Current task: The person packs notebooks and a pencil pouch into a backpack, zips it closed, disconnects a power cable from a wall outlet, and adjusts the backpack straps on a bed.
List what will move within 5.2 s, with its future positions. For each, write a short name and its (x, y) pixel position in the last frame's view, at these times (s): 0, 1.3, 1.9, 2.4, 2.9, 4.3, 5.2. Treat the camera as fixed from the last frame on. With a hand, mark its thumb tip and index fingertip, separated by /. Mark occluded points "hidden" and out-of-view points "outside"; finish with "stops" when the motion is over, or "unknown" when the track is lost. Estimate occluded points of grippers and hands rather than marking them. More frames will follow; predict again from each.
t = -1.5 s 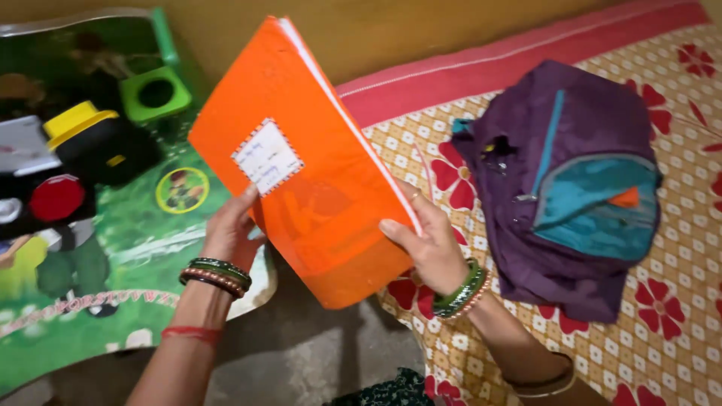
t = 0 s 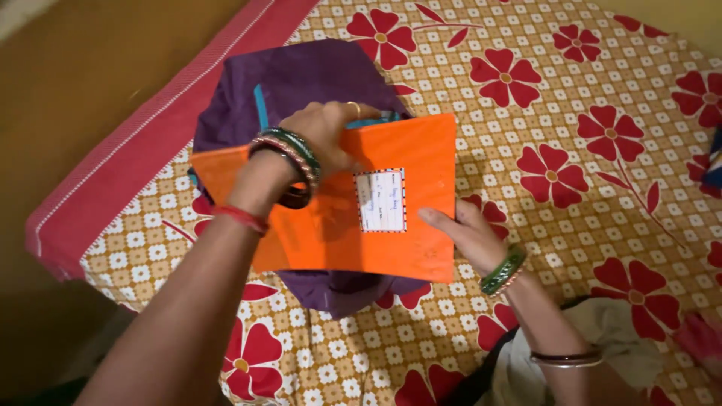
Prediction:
orange notebook: (338, 201) (447, 234) (378, 182) (353, 172) hidden hidden hidden
purple backpack: (299, 101) (308, 145) (307, 132) (301, 138) (302, 141) (287, 165) (270, 291)
left hand: (358, 169)/(373, 113) (293, 141)/(274, 136) (318, 154)/(308, 146) (317, 163)/(308, 155) (337, 178)/(303, 163) (290, 242)/(277, 230) (121, 392)/(111, 378)
right hand: (427, 215)/(416, 207) (525, 256)/(515, 238) (388, 209)/(386, 185) (344, 207)/(335, 206) (350, 209)/(341, 209) (297, 243)/(291, 217) (150, 378)/(125, 373)

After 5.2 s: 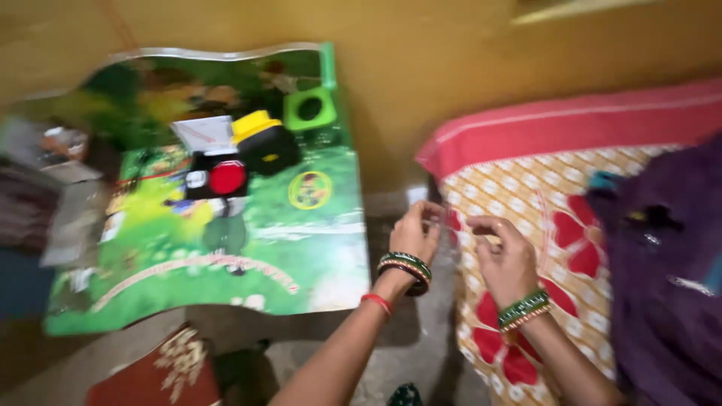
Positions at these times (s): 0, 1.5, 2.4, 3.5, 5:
black and yellow box: (265, 141) (265, 141) (258, 130) (235, 129) (235, 129)
left hand: (434, 227)/(435, 214) (233, 221)/(217, 198) (258, 138)/(232, 133) (209, 199)/(166, 171) (155, 208)/(109, 187)
right hand: (482, 237)/(473, 219) (271, 201)/(268, 182) (260, 168)/(265, 149) (216, 197)/(221, 165) (149, 203)/(133, 183)

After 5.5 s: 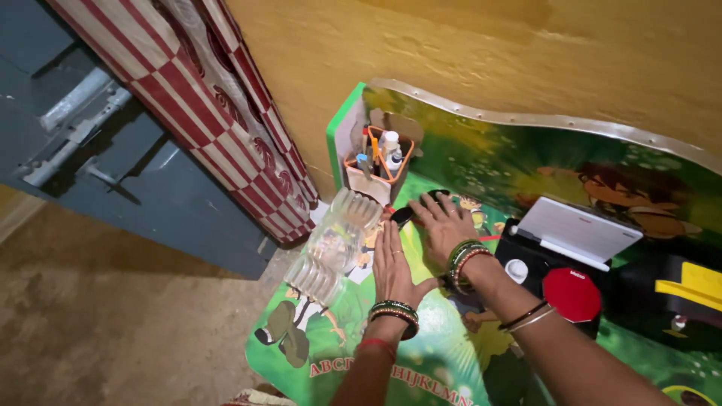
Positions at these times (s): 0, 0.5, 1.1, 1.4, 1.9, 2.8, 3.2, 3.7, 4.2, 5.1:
dark sunglasses: (415, 209) (442, 249) (592, 306) outside outside outside hidden hidden hidden hidden
left hand: (439, 285)/(389, 222) (440, 283)/(398, 224) (607, 325)/(605, 282) outside outside outside outside outside outside outside
right hand: (424, 232)/(413, 198) (456, 250)/(455, 248) (632, 344)/(630, 332) outside outside outside outside outside outside outside

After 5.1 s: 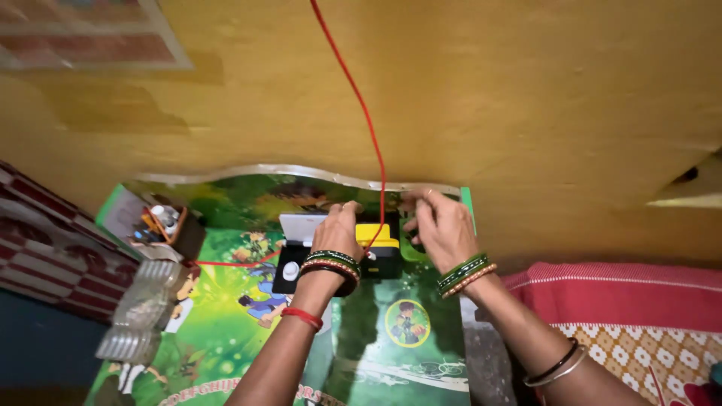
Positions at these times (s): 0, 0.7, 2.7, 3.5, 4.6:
left hand: (362, 244)/(358, 207) (294, 147)/(292, 119) unknown
right hand: (417, 198)/(405, 195) (294, 105)/(299, 73) unknown

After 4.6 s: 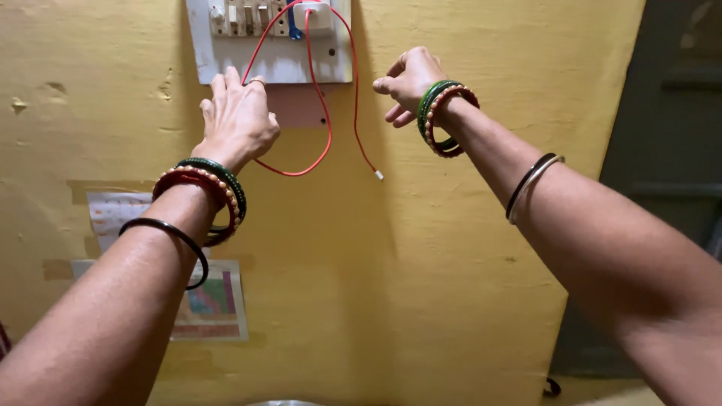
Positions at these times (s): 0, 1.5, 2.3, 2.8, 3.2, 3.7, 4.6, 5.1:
red charging cable: (325, 147) (283, 175) hidden hidden hidden hidden hidden hidden
left hand: (265, 117)/(255, 94) (396, 228)/(392, 186) outside outside outside unknown
right hand: (379, 82)/(391, 82) (487, 207)/(490, 195) outside unknown

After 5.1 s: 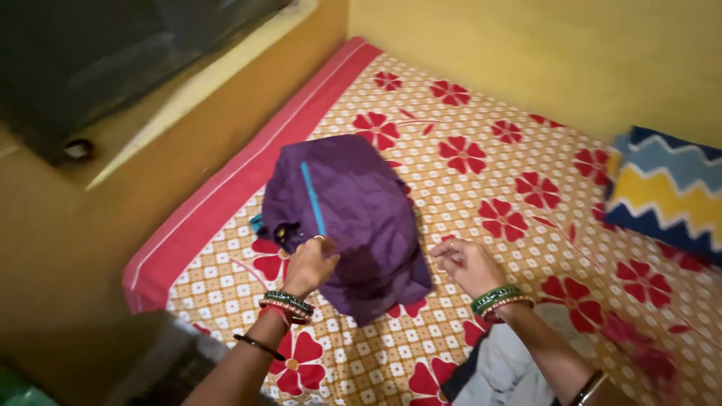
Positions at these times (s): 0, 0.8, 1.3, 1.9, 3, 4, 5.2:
purple backpack: (344, 223) (338, 208) (330, 205) stops
left hand: (335, 254)/(331, 244) (318, 263)/(311, 263) (324, 264)/(318, 264) (332, 264)/(325, 265) (308, 234)/(308, 243) (360, 253)/(360, 248) (365, 248)/(364, 243)
right hand: (443, 261)/(433, 255) (337, 268)/(340, 248) (337, 253)/(340, 246) (327, 254)/(336, 260) (349, 256)/(351, 261) (377, 257)/(377, 257) (386, 244)/(388, 243)

